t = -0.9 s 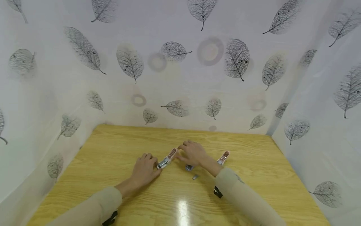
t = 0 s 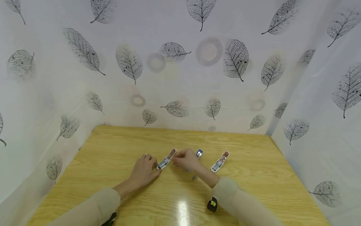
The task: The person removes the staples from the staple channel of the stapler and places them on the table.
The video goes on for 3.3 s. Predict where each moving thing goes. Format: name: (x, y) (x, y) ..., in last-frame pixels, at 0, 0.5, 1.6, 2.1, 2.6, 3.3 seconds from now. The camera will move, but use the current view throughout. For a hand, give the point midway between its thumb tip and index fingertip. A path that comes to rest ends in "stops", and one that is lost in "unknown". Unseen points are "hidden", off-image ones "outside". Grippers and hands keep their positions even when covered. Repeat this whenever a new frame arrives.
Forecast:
small strip of staples: hidden hidden hidden (162, 166) (168, 163) (164, 180)
right hand: (172, 160) (164, 162) (162, 165) (161, 166) (168, 167) (164, 178)

